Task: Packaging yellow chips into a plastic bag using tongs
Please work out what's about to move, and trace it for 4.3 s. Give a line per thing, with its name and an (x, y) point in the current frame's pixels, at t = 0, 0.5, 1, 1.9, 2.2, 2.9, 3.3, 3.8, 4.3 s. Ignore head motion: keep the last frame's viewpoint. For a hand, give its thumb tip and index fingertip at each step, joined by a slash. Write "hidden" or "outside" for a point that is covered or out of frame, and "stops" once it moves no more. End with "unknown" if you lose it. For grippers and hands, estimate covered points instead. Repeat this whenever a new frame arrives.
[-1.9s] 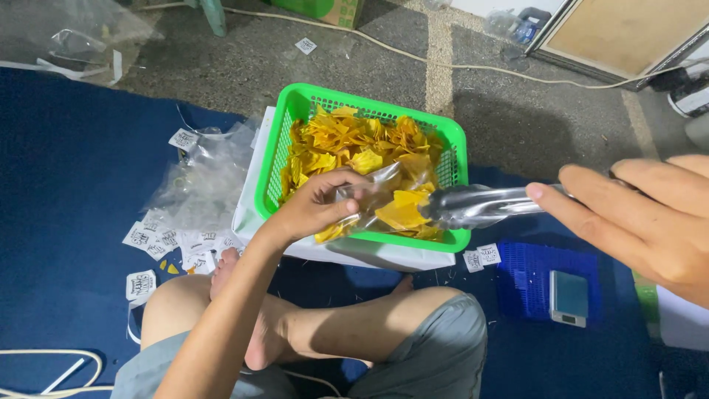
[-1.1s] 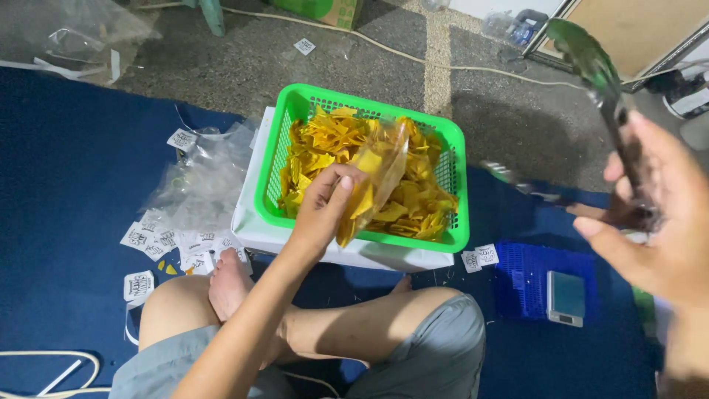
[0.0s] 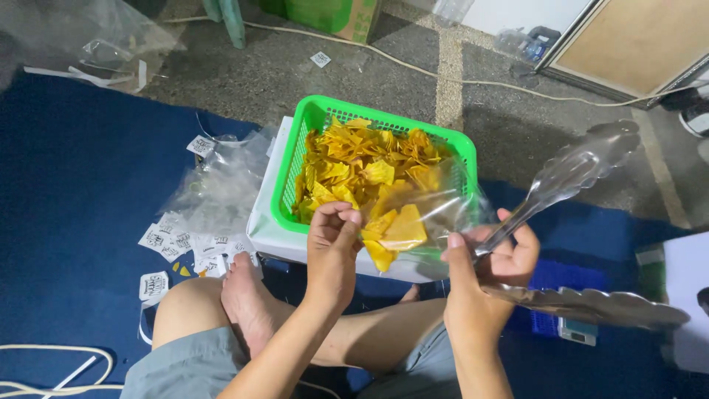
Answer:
metal tongs: (548, 238) (522, 238) (514, 229) (506, 237) (436, 231) (408, 215) (431, 202) (464, 182) (475, 189)
clear plastic bag of chips: (415, 222) (419, 229) (396, 204) (339, 167) (324, 164) (321, 169) (336, 173) (346, 172) (359, 172)
small bunch of yellow chips: hidden hidden hidden hidden hidden hidden (375, 176) (424, 138) (422, 136)
left hand: (357, 216)/(347, 210) (407, 270)/(384, 198) (381, 241)/(369, 181) (325, 207)/(300, 162) (313, 205)/(285, 158) (308, 207)/(276, 153) (322, 209)/(293, 158) (332, 205)/(304, 153) (346, 206)/(321, 163)
right hand: (456, 238)/(503, 217) (439, 239)/(483, 217) (509, 283)/(521, 233) (514, 284)/(519, 243) (458, 267)/(454, 222) (437, 226)/(421, 206) (463, 230)/(451, 206) (490, 220)/(480, 201) (506, 234)/(496, 249)

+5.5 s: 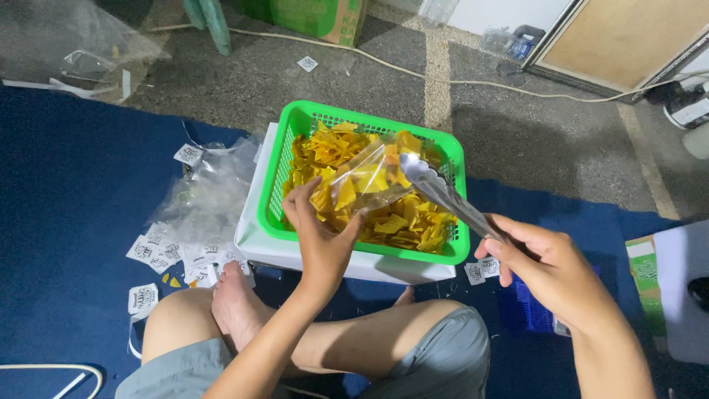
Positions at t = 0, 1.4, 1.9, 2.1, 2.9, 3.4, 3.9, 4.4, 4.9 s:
metal tongs: (454, 202) (448, 190) (490, 170) (433, 156) (465, 130) (472, 115) (522, 127) (511, 147) (519, 149)
clear plastic bag of chips: (363, 180) (370, 181) (378, 182) (381, 192) (395, 196) (393, 195) (388, 197) (377, 208) (348, 207)
small bunch of yellow chips: (390, 166) (386, 170) (368, 188) (371, 192) hidden hidden hidden hidden hidden
left hand: (360, 215)/(319, 180) (372, 211)/(325, 177) (362, 224)/(331, 179) (372, 229)/(340, 184) (354, 212)/(360, 209) (369, 232)/(345, 197) (365, 231)/(351, 210) (388, 254)/(328, 200) (352, 248)/(320, 197)
right hand: (489, 244)/(473, 239) (494, 227)/(473, 227) (520, 244)/(513, 195) (409, 218)/(450, 184) (432, 198)/(486, 153) (437, 186)/(490, 144) (429, 197)/(481, 165) (420, 216)/(465, 188) (449, 231)/(484, 194)

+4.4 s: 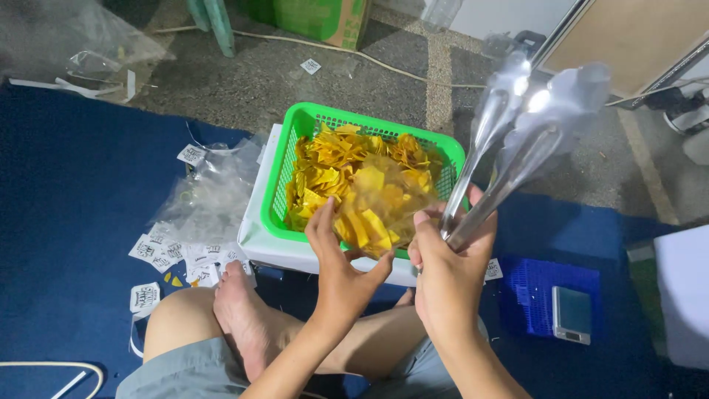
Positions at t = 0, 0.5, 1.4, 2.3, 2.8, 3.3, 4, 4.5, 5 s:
metal tongs: (512, 150) (519, 151) (428, 186) (386, 216) (371, 216) (386, 204) (454, 180) (453, 181) (499, 178)
clear plastic bag of chips: (379, 208) (350, 207) (297, 187) (286, 188) (288, 185) (290, 185) (327, 181) (334, 177) (344, 174)
bunch of yellow chips: hidden hidden hidden hidden hidden hidden (390, 130) (391, 143) (413, 158)
left hand: (390, 254)/(331, 200) (353, 248)/(323, 197) (303, 225)/(269, 181) (298, 220)/(259, 178) (301, 222)/(262, 181) (302, 223)/(262, 180) (317, 217)/(284, 168) (335, 216)/(299, 175) (337, 209)/(302, 169)
right hand: (421, 216)/(466, 190) (450, 232)/(485, 195) (453, 213)/(454, 182) (405, 236)/(399, 205) (390, 228)/(387, 215) (414, 220)/(406, 204) (480, 214)/(473, 228) (492, 226)/(475, 207) (546, 211)/(525, 179)

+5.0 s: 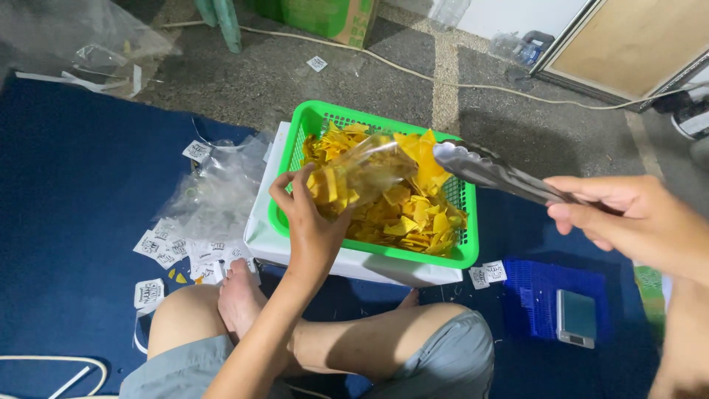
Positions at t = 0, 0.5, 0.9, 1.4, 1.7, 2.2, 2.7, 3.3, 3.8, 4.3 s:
metal tongs: (512, 181) (513, 184) (480, 170) (465, 196) (473, 188) (467, 219) (434, 212) (515, 188) (514, 197) (511, 198)
clear plastic bag of chips: (354, 174) (371, 187) (366, 191) (345, 179) (324, 169) (320, 166) (323, 168) (353, 176) (375, 192) (379, 198)
bunch of yellow chips: (424, 158) (435, 192) (418, 180) (402, 188) (412, 174) hidden hidden hidden hidden hidden
small yellow chip: hidden hidden hidden hidden hidden hidden hidden (426, 152) (419, 180) (421, 182)
left hand: (347, 209)/(313, 168) (351, 222)/(336, 169) (357, 224)/(346, 169) (336, 208)/(310, 163) (319, 204)/(292, 166) (316, 204)/(286, 168) (318, 202)/(285, 167) (333, 214)/(320, 170) (347, 220)/(343, 174) (347, 227)/(354, 177)
right hand: (561, 216)/(539, 182) (584, 197)/(554, 184) (539, 184)/(511, 182) (498, 215)/(482, 206) (506, 211)/(492, 198) (496, 244)/(494, 207) (458, 233)/(451, 210) (553, 211)/(555, 180) (568, 225)/(563, 185) (569, 224)/(559, 184)

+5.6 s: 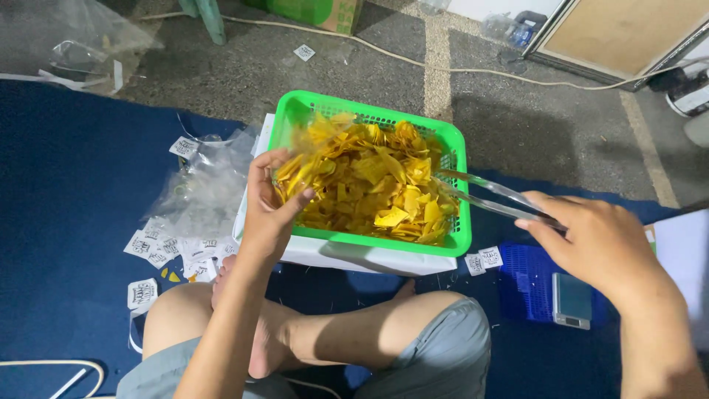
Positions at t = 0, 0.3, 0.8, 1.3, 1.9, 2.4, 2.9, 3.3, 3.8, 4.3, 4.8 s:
metal tongs: (495, 199) (425, 188) (442, 188) (491, 176) (464, 171) (452, 170) (458, 170) (471, 149) (426, 188) (509, 149) (454, 112)
clear plastic bag of chips: (310, 158) (309, 156) (309, 156) (314, 157) (315, 156) (315, 156) (318, 157) (339, 162) (344, 170) (357, 171) (382, 183)
long yellow chip: hidden hidden (396, 162) (396, 162) (396, 162) (396, 162) (397, 162) (400, 104) (354, 159) (363, 161) (385, 180)
left hand: (309, 192)/(282, 157) (309, 188)/(278, 154) (309, 191)/(283, 156) (312, 193)/(286, 159) (313, 193)/(285, 160) (313, 193)/(286, 160) (316, 195)/(285, 158) (331, 197)/(295, 162) (358, 197)/(310, 166) (348, 207)/(315, 168) (379, 220)/(336, 189)
right hand: (526, 224)/(524, 195) (450, 221)/(454, 183) (473, 215)/(477, 191) (511, 204)/(523, 181) (491, 190)/(496, 210) (480, 184)/(483, 202) (489, 193)/(480, 200) (498, 211)/(480, 194) (464, 232)/(451, 235) (528, 226)/(507, 208) (426, 171)/(470, 138)

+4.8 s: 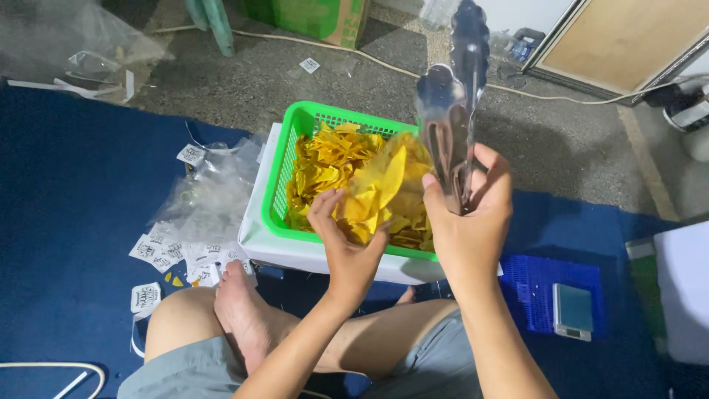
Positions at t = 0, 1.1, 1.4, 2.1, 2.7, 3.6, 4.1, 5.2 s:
metal tongs: (454, 122) (498, 114) (529, 132) (550, 147) (443, 207) (385, 177) (374, 170) (449, 185)
clear plastic bag of chips: (384, 188) (395, 186) (396, 183) (362, 173) (297, 157) stops
long yellow chip: (390, 180) (389, 178) (390, 181) (367, 191) (305, 171) (301, 172) (300, 173) (306, 171)
left hand: (381, 226)/(340, 195) (408, 236)/(357, 173) (401, 227)/(357, 185) (364, 213)/(315, 176) (310, 197)/(261, 170) (311, 198)/(257, 169) (311, 197)/(257, 170) (312, 196)/(265, 167)
right hand: (427, 177)/(469, 146) (446, 172)/(460, 153) (449, 180)/(462, 167) (527, 221)/(518, 170) (466, 234)/(464, 199) (417, 178)/(408, 172) (410, 177)/(402, 165) (467, 205)/(469, 183)

